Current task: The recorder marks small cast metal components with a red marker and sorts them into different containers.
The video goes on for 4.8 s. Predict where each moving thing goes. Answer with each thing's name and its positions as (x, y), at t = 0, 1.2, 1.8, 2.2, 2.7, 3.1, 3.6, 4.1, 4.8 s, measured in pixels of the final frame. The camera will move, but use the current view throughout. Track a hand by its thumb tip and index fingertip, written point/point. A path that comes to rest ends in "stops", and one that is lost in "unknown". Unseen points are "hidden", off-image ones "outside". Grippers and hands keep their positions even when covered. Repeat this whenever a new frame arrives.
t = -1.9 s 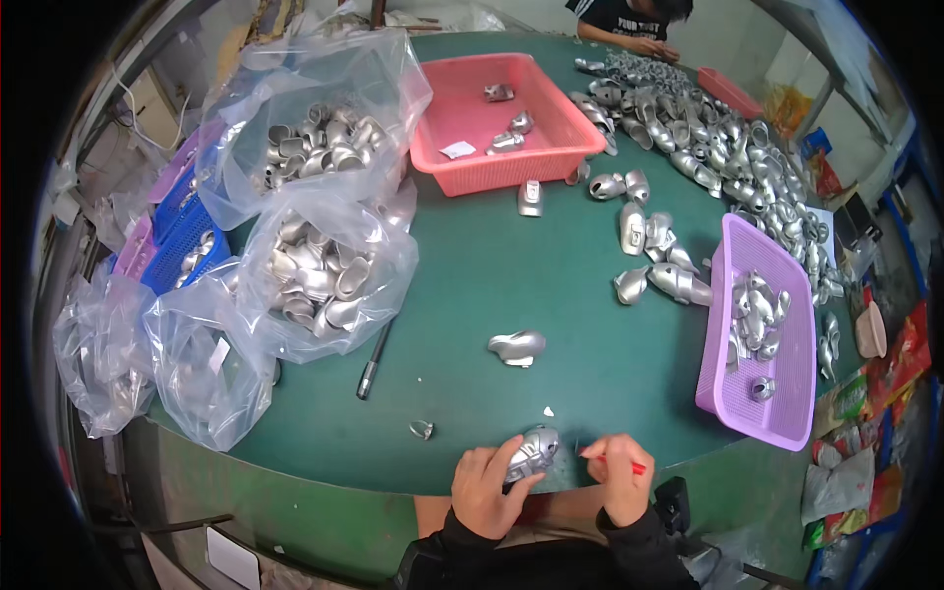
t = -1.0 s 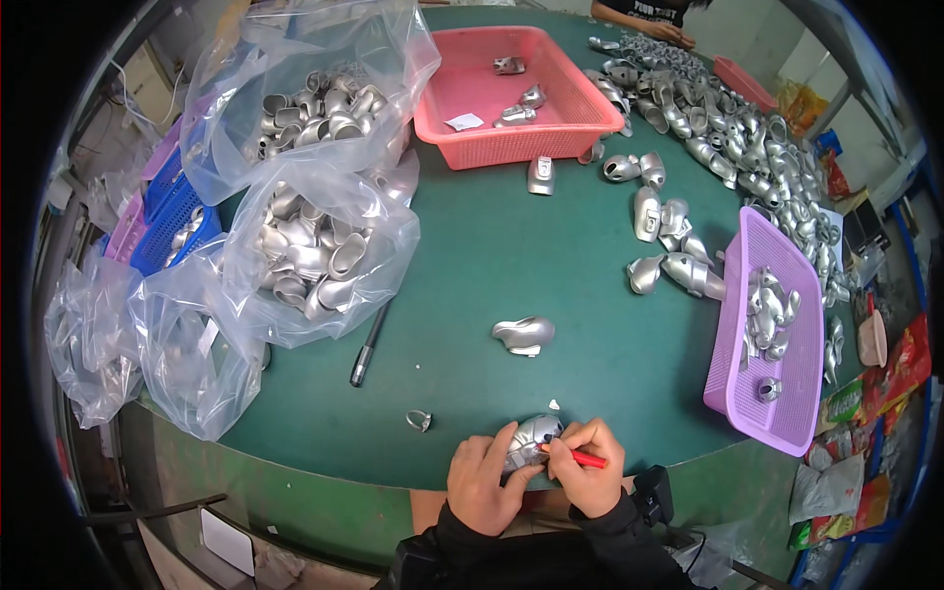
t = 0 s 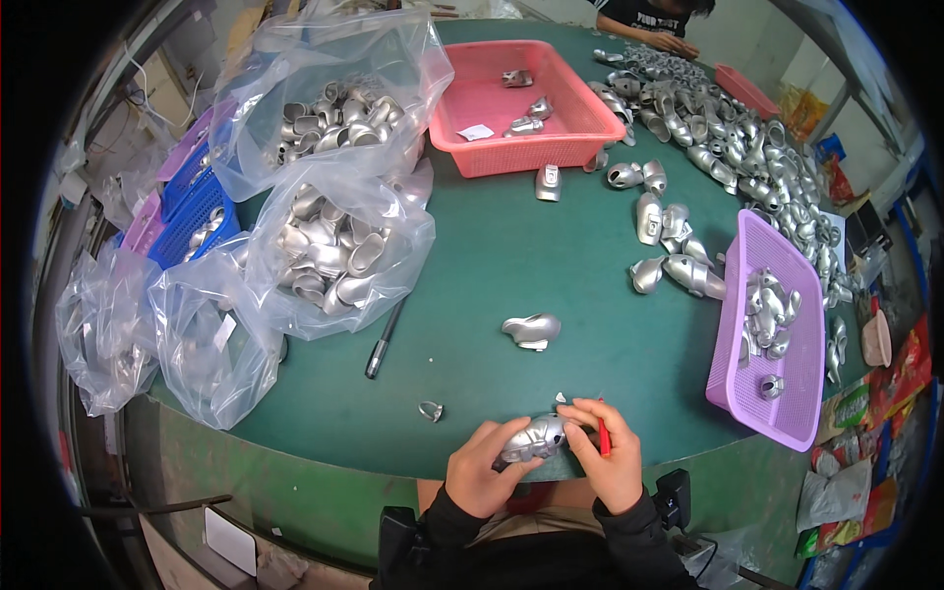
red marker: (603, 437) (615, 438) (619, 442) (621, 452) (616, 464) (614, 462) (638, 460) (587, 469) (606, 458)
silver cast metal shell: (535, 438) (553, 465) (550, 460) (555, 460) (537, 470) (548, 477) (528, 474) (527, 485) (547, 470)
left hand: (536, 463)/(523, 421) (553, 502)/(547, 458) (547, 481)/(533, 437) (519, 453)/(543, 454) (537, 506)/(507, 447) (555, 496)/(522, 436) (498, 488)/(561, 473) (534, 507)/(511, 455) (542, 497)/(512, 452)
right hand: (572, 429)/(580, 400) (593, 432)/(585, 411) (600, 432)/(593, 415) (604, 441)/(594, 422) (599, 456)/(591, 430) (585, 476)/(599, 432) (628, 453)/(615, 437) (563, 471)/(552, 436) (570, 469)/(570, 435)

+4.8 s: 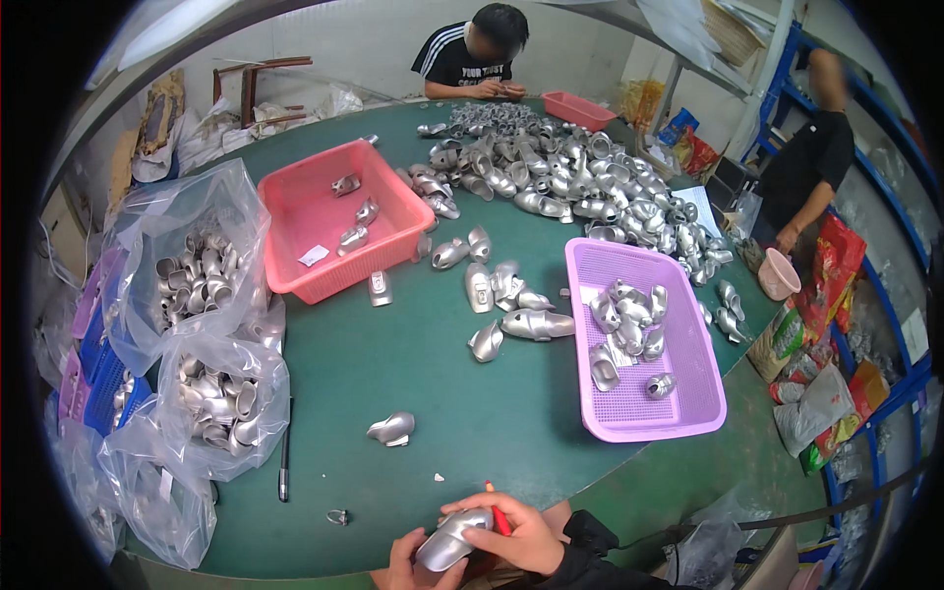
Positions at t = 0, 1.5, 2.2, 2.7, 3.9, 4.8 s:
red marker: (499, 516) (503, 510) (556, 491) (537, 494) (535, 493) hidden
silver cast metal shell: (453, 540) hidden (365, 539) (354, 528) (314, 545) hidden
left hand: (463, 562)/(419, 533) (429, 529)/(446, 502) (394, 563)/(310, 484) (394, 552)/(313, 484) (366, 555)/(267, 522) (280, 569)/(246, 491)
right hand: (469, 535)/(457, 507) (478, 539)/(479, 491) (533, 494)/(529, 478) (514, 494)/(509, 488) (512, 490)/(506, 492) (549, 463)/(545, 457)

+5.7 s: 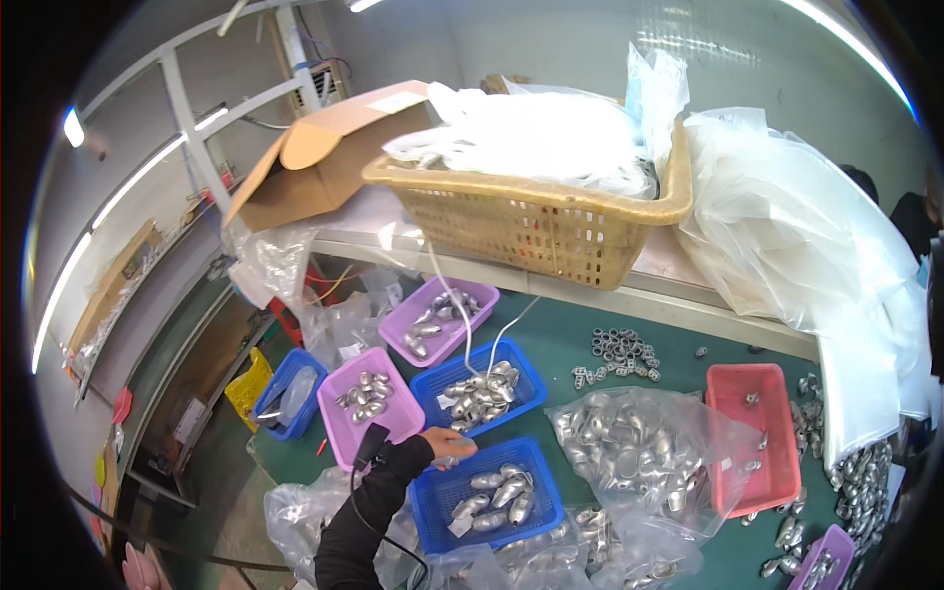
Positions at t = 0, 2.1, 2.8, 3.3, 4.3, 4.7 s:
bunch of silver metal castings: hidden hidden (813, 443) (813, 443) (776, 507) (817, 425)
left hand: (475, 441)/(468, 443) (485, 533)/(499, 507) outside (792, 508)/(797, 486) (769, 506)/(778, 485) (813, 409)/(811, 386)

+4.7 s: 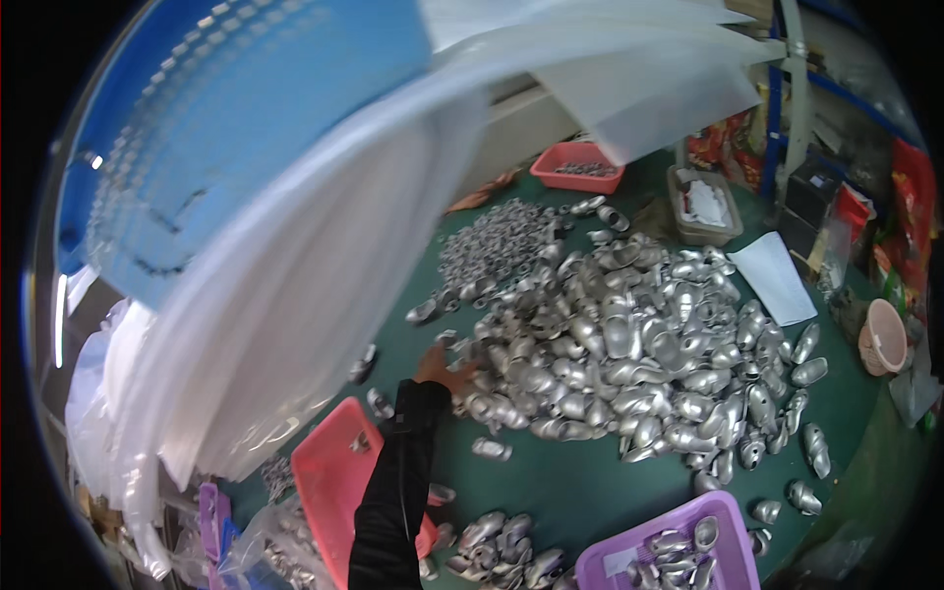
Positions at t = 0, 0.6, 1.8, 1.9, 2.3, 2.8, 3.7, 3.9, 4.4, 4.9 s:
bunch of silver metal castings: (472, 391) (499, 435) (510, 534) (505, 538) (512, 547) (524, 578) outside outside stops
left hand: (470, 365)/(447, 345) (493, 415)/(481, 392) (467, 448)/(459, 436) (444, 420)/(421, 406) (471, 493)/(475, 482) (474, 579)/(480, 563) outside/(523, 579) (446, 499)/(452, 477) (465, 505)/(450, 490) (476, 542)/(482, 536)

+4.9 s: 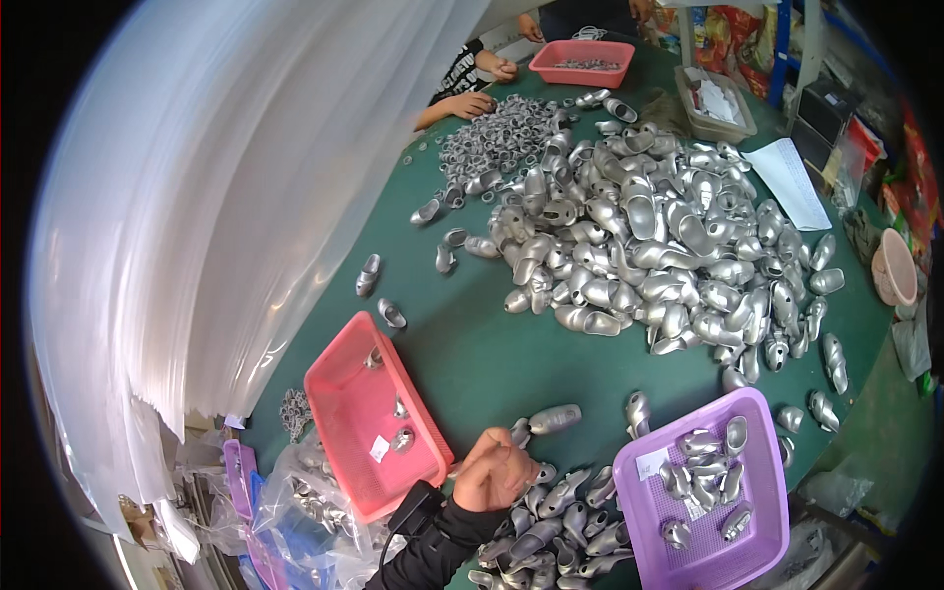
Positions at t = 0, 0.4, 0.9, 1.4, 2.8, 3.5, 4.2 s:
red marker: hidden hidden hidden outside outside (503, 567) outside
silver cast metal shell: hidden hidden hidden (502, 579) (502, 579) (492, 568) outside
bunch of silver metal castings: (549, 524) (551, 524) (552, 521) (517, 523) stops
left hand: (507, 453)/(513, 446) (537, 438)/(533, 419) (524, 505)/(526, 492) outside outside outside outside
right hand: (692, 581)/(692, 569) (693, 583)/(693, 572) outside/(688, 588) outside (632, 589)/outside (519, 575)/(498, 577) outside

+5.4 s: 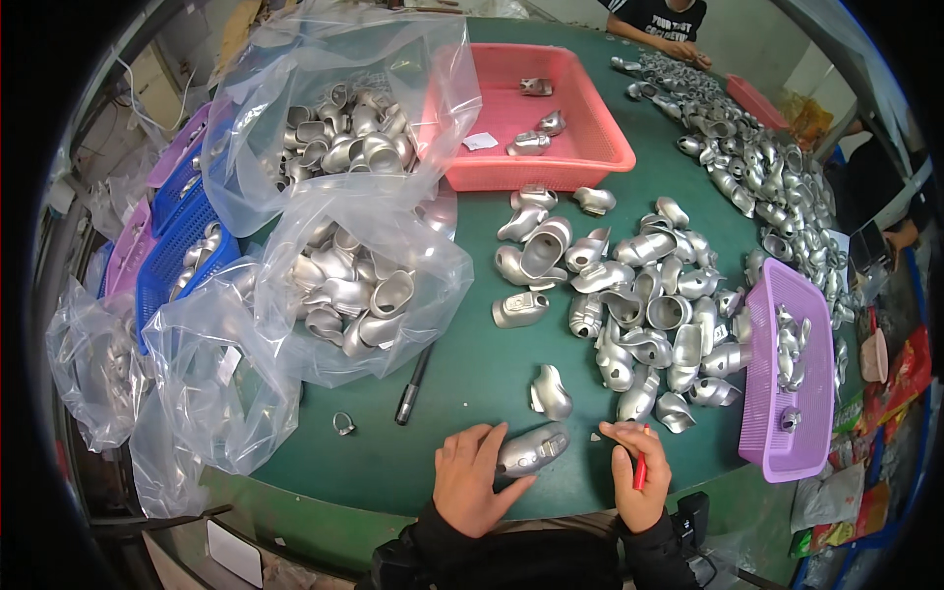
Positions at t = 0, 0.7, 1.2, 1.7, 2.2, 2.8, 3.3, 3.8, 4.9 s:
silver cast metal shell: (531, 451) (488, 480) (417, 500) (471, 461) (341, 482) (364, 437) hidden hidden (248, 433)
left hand: (526, 477)/(503, 427) (484, 511)/(462, 460) (412, 540)/(425, 488) (474, 485)/(463, 441) (344, 499)/(321, 464) (374, 473)/(337, 450) (375, 475)/(346, 458) (385, 488)/(362, 462) (235, 484)/(215, 466)
right hand: (616, 448)/(621, 434) (627, 455)/(626, 446) (671, 459)/(665, 448) (675, 454)/(666, 448) (681, 448)/(672, 444) (628, 461)/(629, 451) (624, 462)/(627, 454) (623, 477)/(636, 490) (610, 462)/(612, 454)

